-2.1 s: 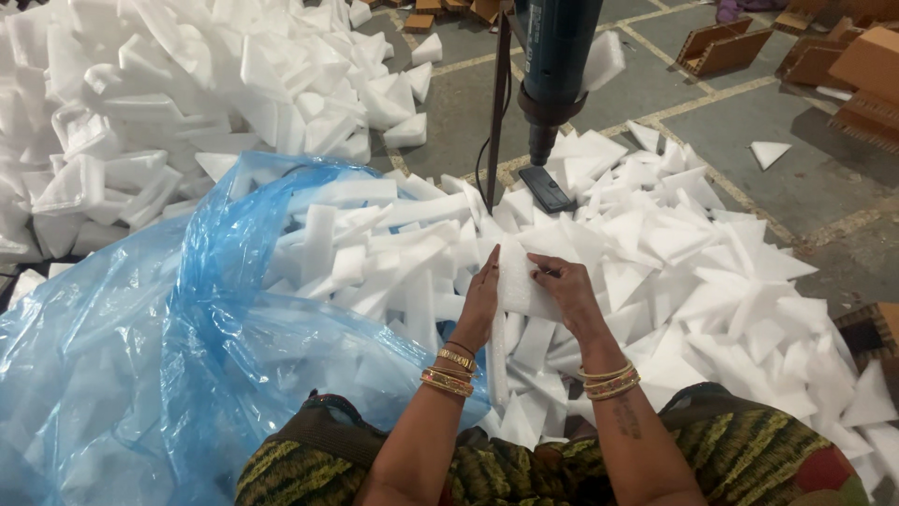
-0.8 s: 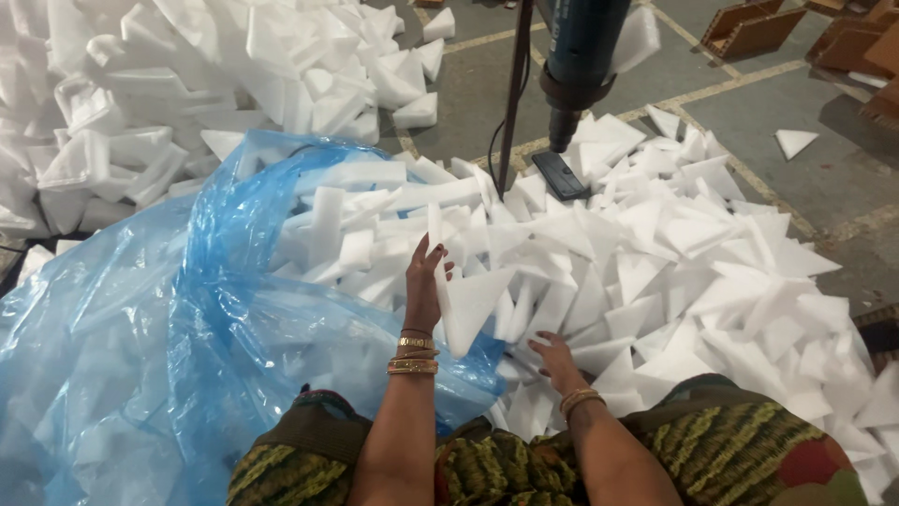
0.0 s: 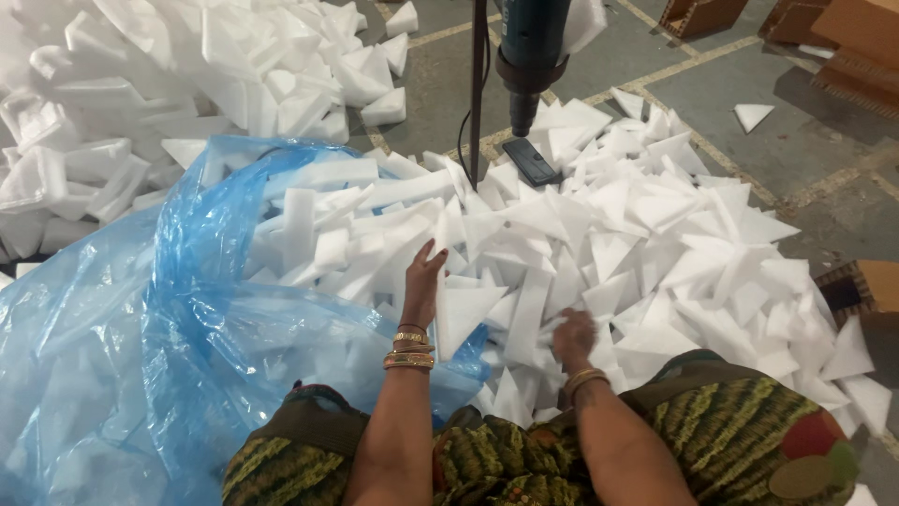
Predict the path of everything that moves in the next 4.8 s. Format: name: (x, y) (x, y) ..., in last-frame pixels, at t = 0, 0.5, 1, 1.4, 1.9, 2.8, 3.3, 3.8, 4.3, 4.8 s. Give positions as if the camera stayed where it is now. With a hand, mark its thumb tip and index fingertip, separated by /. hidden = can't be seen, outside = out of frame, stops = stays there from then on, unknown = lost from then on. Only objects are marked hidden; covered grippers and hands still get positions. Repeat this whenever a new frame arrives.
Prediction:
white foam corner piece (strip with triangle): (458, 305) (469, 317) (466, 319) (477, 311) (475, 316) (494, 308) (517, 224) (505, 280) (499, 297) (504, 298)
white foam triangle: hidden hidden (596, 253) (503, 264) (488, 277) (505, 266) (537, 181) (516, 237) (515, 259) (522, 268)
left hand: (444, 252)/(436, 240) (458, 258)/(455, 249) (454, 260)/(451, 253) (455, 250)/(451, 239) (459, 255)/(457, 238) (472, 251)/(477, 235) (498, 153)/(514, 155) (483, 227)/(487, 202) (487, 249)/(488, 219) (503, 258)/(498, 224)
right hand: (564, 322)/(559, 311) (575, 348)/(577, 338) (579, 273)/(608, 240) (534, 260)/(545, 252) (509, 283)/(506, 270) (518, 272)/(512, 240) (545, 176)/(537, 155) (529, 238)/(522, 209) (525, 258)/(518, 220) (524, 259)/(521, 220)

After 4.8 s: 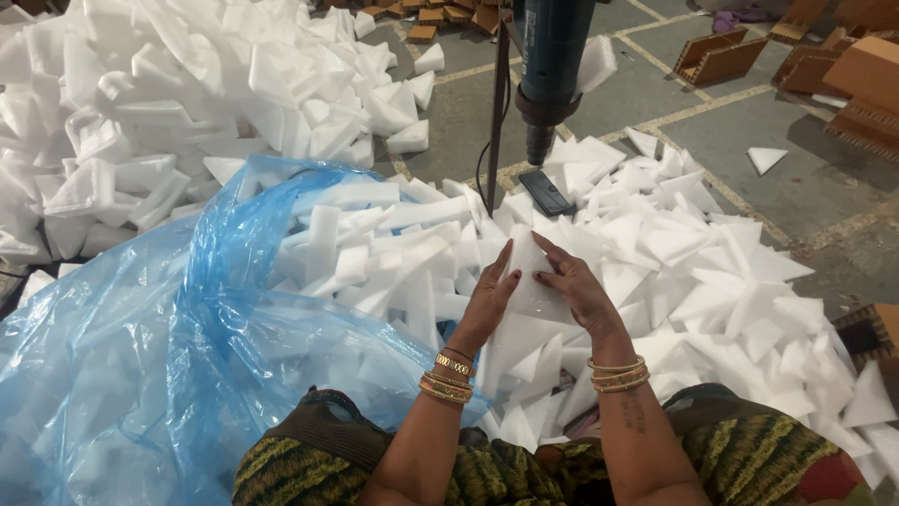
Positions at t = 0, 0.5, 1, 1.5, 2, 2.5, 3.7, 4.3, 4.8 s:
white foam corner piece (strip with triangle): (514, 312) (501, 304) (515, 289) (540, 282) (527, 305) (524, 307) (521, 265) (518, 212) (529, 264)
left hand: (515, 274)/(511, 241) (497, 275)/(527, 264) (498, 272)/(518, 267) (514, 286)/(500, 244) (522, 303)/(516, 254) (522, 301)/(516, 258) (516, 258)/(511, 222) (512, 202)/(507, 169) (523, 254)/(509, 212)
right hand: (535, 276)/(533, 239) (570, 254)/(548, 237) (572, 258)/(564, 224) (599, 245)/(602, 232) (553, 260)/(542, 248) (544, 262)/(529, 257) (567, 197)/(515, 221) (576, 145)/(515, 168) (555, 211)/(525, 204)

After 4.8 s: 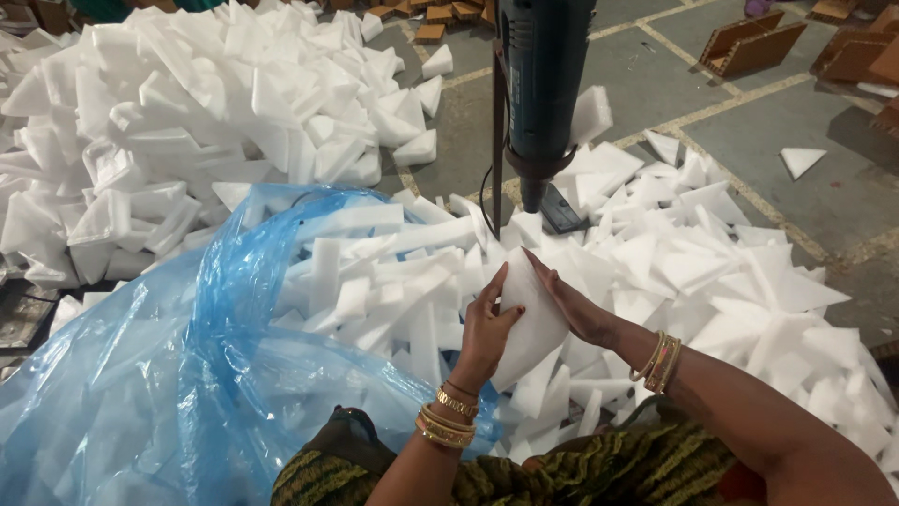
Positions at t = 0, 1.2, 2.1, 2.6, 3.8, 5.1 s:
white foam corner piece (strip with triangle): (528, 320) (518, 348) (496, 343) (514, 339) (511, 246) (547, 368)
left hand: (522, 310)/(508, 264) (510, 344)/(494, 295) (458, 316)/(462, 295) (502, 339)/(479, 293) (507, 234)/(500, 193) (555, 378)/(532, 306)
right hand: (553, 269)/(526, 252) (550, 278)/(514, 268) (533, 355)/(506, 322) (538, 295)/(526, 275) (533, 195)/(518, 192) (555, 315)/(533, 286)

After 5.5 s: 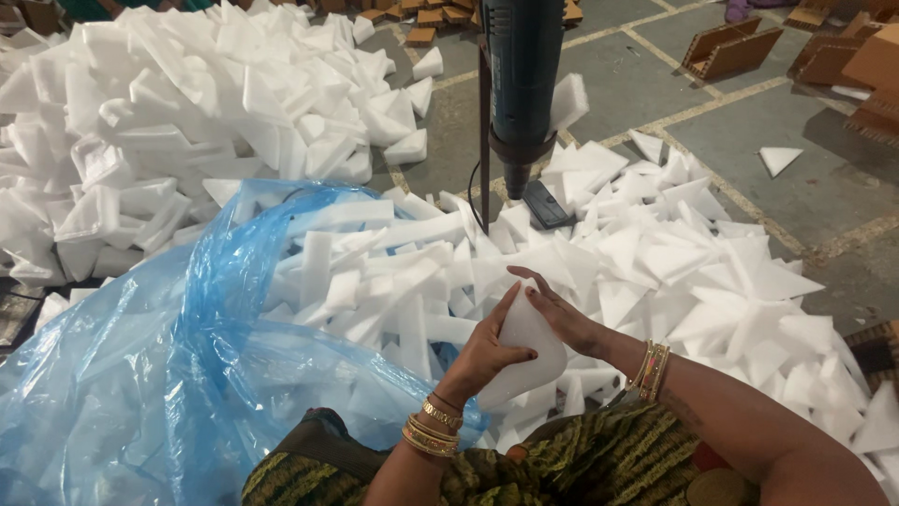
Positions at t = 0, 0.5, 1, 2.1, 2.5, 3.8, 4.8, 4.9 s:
white foam triangle: hidden hidden hidden hidden hidden (593, 319) (512, 291) (509, 289)
left hand: (534, 356)/(519, 282) (520, 353)/(505, 281) (495, 353)/(497, 323) (447, 321)/(442, 309) (479, 358)/(473, 341) (453, 299)/(464, 293) (459, 299)/(458, 272) (457, 298)/(457, 274)
right hand: (530, 289)/(509, 271) (525, 295)/(507, 276) (532, 301)/(522, 283) (597, 318)/(591, 298) (631, 393)/(642, 354) (607, 306)/(608, 301) (527, 288)/(520, 269) (533, 293)/(521, 279)

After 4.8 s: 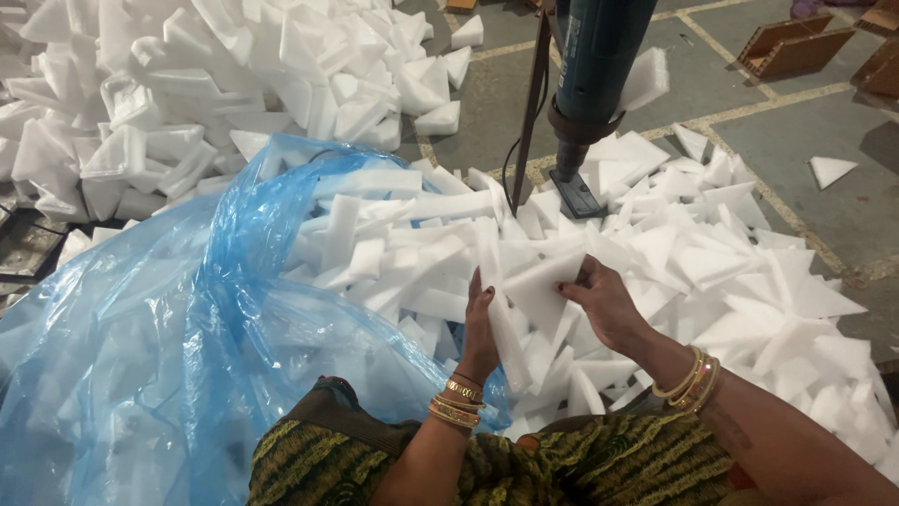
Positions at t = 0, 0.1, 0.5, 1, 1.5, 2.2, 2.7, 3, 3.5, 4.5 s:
white foam strip: (499, 306) (497, 307) (498, 312) (512, 325) (516, 330) (524, 333) (550, 264) (549, 257) (535, 318) (539, 337)
white foam triangle: (544, 290) (543, 287) (534, 296) (551, 311) (554, 303) (559, 303) (576, 241) (580, 225) (566, 288) (578, 315)
left hand: (489, 292)/(489, 262) (486, 290)/(488, 264) (492, 289)/(502, 270) (510, 292)/(507, 285) (516, 299)/(510, 263) (531, 306)/(517, 269) (538, 227)/(550, 210) (538, 208)/(550, 192) (529, 281)/(531, 254) (553, 313)/(545, 275)
right hand: (561, 288)/(556, 267) (567, 294)/(558, 278) (577, 310)/(550, 307) (559, 314)/(540, 274) (565, 298)/(550, 262) (570, 299)/(552, 265) (582, 237)/(571, 212) (588, 220)/(579, 195) (570, 282)/(558, 248) (570, 294)/(562, 253)

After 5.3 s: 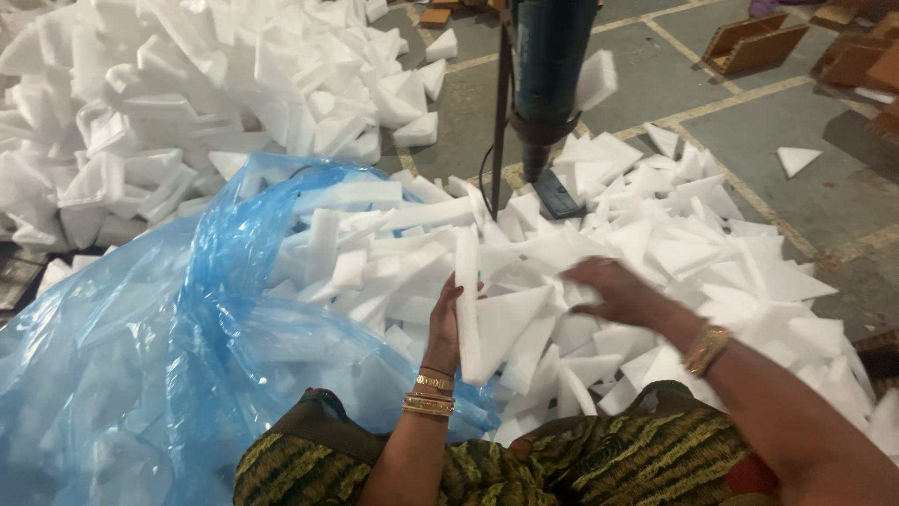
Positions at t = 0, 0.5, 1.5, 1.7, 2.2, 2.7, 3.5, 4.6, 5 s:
white foam strip: (469, 304) (470, 307) (469, 318) (470, 314) (476, 315) (490, 319) (503, 327) (511, 299) (501, 328)
white foam triangle: (503, 322) (504, 330) (500, 339) (502, 335) (505, 338) (520, 338) (535, 346) (542, 321) (534, 346)
white foam triangle: hidden hidden (640, 296) (582, 273) (511, 289) (531, 273) (531, 289) (535, 263) (522, 286)
left hand: (460, 290)/(468, 269) (463, 292)/(469, 276) (458, 289)/(465, 282) (460, 288)/(464, 275) (478, 293)/(463, 270) (490, 291)/(485, 272) (496, 293)/(493, 264) (499, 260)/(503, 237) (489, 292)/(489, 263)
right hand: (577, 315)/(564, 280) (666, 368)/(649, 340) (652, 308)/(671, 275) (609, 285)/(603, 251) (529, 292)/(529, 262) (544, 279)/(540, 251) (543, 284)/(532, 263) (547, 255)/(535, 233) (531, 283)/(518, 252)

